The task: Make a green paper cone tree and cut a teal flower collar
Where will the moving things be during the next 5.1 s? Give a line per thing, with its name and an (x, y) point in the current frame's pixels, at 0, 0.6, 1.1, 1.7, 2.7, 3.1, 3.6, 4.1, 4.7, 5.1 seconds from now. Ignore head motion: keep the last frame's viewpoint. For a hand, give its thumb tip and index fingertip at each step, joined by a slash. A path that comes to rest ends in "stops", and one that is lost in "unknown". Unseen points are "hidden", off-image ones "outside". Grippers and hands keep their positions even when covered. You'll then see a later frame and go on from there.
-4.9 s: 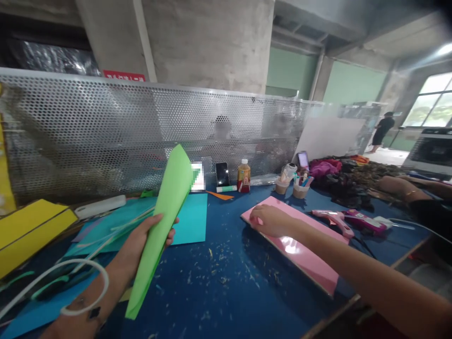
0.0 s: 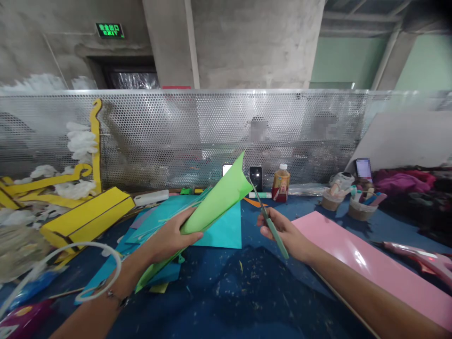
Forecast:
green paper cone: (208, 209) (213, 206) (218, 206) (225, 199) (225, 200) (226, 204) (226, 201) (228, 195) (230, 191) (235, 195)
left hand: (204, 231)/(202, 208) (203, 227)/(197, 206) (211, 227)/(203, 202) (208, 215)/(211, 197) (222, 213)/(214, 200) (223, 216)/(218, 202) (224, 216)/(220, 201) (224, 218)/(222, 190) (219, 209)/(215, 182) (228, 215)/(222, 183)
right hand: (258, 229)/(261, 223) (252, 233)/(258, 233) (254, 228)/(260, 236) (254, 227)/(261, 234) (251, 227)/(257, 237) (250, 227)/(260, 237) (251, 226)/(266, 239) (255, 230)/(260, 233) (253, 223)/(260, 228) (258, 220)/(264, 228)

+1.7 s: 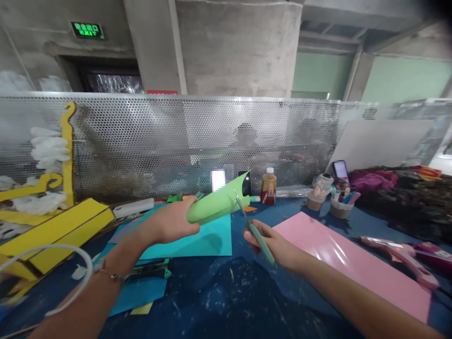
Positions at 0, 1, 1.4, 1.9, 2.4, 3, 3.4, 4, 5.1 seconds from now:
green paper cone: (214, 205) (214, 207) (214, 211) (215, 208) (216, 201) (219, 197) (224, 201) (223, 200) (221, 207)
scissors with gray-green handles: (253, 229) (249, 229) (250, 229) (251, 227) (253, 228) (254, 227) (258, 224) (256, 220) (255, 224)
left hand: (196, 224)/(199, 204) (211, 220)/(203, 208) (212, 224)/(207, 209) (213, 224)/(209, 208) (213, 226)/(211, 197) (208, 217)/(204, 188) (217, 222)/(211, 189) (215, 226)/(212, 189) (206, 236)/(215, 201)
right hand: (243, 232)/(251, 239) (240, 233)/(246, 243) (239, 233)/(249, 242) (240, 232)/(256, 243) (244, 235)/(249, 238) (242, 229)/(250, 233) (246, 225)/(253, 232) (245, 224)/(262, 238) (246, 228)/(253, 235)

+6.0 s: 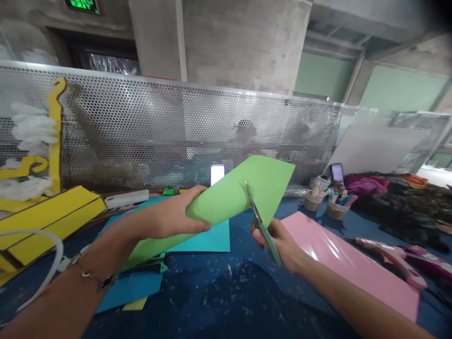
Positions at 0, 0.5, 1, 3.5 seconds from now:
left hand: (213, 226)/(211, 193) (205, 233)/(216, 202) (207, 233)/(215, 201) (205, 239)/(217, 207)
right hand: (251, 230)/(255, 236) (250, 230)/(255, 238) (249, 228)/(264, 242) (252, 234)/(248, 234)

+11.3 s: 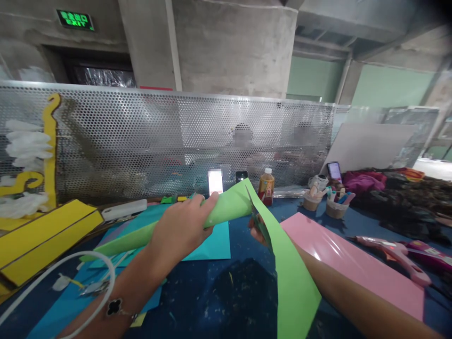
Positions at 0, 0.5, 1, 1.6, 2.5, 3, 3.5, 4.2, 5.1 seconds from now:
green paper cone: (215, 209) (214, 208) (197, 210) (163, 200) (196, 194) (219, 217) (220, 215) (220, 215) (208, 215)
scissors with gray-green handles: (258, 221) (258, 219) (271, 214) (315, 192) (269, 221) (270, 228) (267, 227) (267, 227) (262, 228)
curved green paper offcut: hidden (284, 279) (290, 281) (286, 284) (279, 297) stops
left hand: (207, 221)/(217, 194) (207, 222)/(212, 191) (212, 210)/(202, 189) (152, 186)/(186, 196) (193, 232)/(195, 175) (213, 240)/(218, 196) (212, 238)/(220, 195) (210, 241)/(219, 196) (197, 252)/(208, 196)
right hand: (246, 233)/(257, 236) (248, 228)/(265, 241) (257, 210)/(259, 215) (296, 186)/(301, 192) (257, 231)/(256, 217) (257, 234)/(258, 214) (256, 233)/(257, 217) (256, 231)/(262, 222) (253, 235)/(254, 228)

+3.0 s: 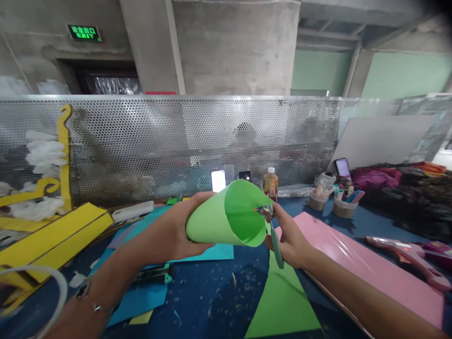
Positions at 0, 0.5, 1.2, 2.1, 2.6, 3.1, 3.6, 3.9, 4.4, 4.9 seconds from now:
green paper cone: (219, 218) (220, 216) (220, 216) (209, 216) (214, 232) (209, 231) (210, 237) (215, 247) (209, 238) (215, 209)
scissors with gray-green handles: (272, 229) (268, 228) (268, 228) (264, 228) (263, 235) (261, 229) (262, 232) (263, 231) (264, 226) (267, 219)
left hand: (214, 241)/(218, 197) (213, 239)/(221, 196) (210, 241)/(219, 197) (198, 253)/(209, 197) (202, 271)/(220, 215) (199, 258)/(213, 203) (200, 263)/(219, 219) (200, 278)/(229, 229) (192, 264)/(217, 212) (205, 239)/(212, 198)
right hand: (258, 235)/(259, 214) (258, 233)/(259, 217) (258, 231)/(264, 222) (254, 235)/(256, 229) (250, 241)/(251, 234) (252, 236)/(262, 238) (252, 240)/(255, 235) (251, 237)/(253, 235) (253, 231)/(269, 238) (256, 224)/(264, 224)

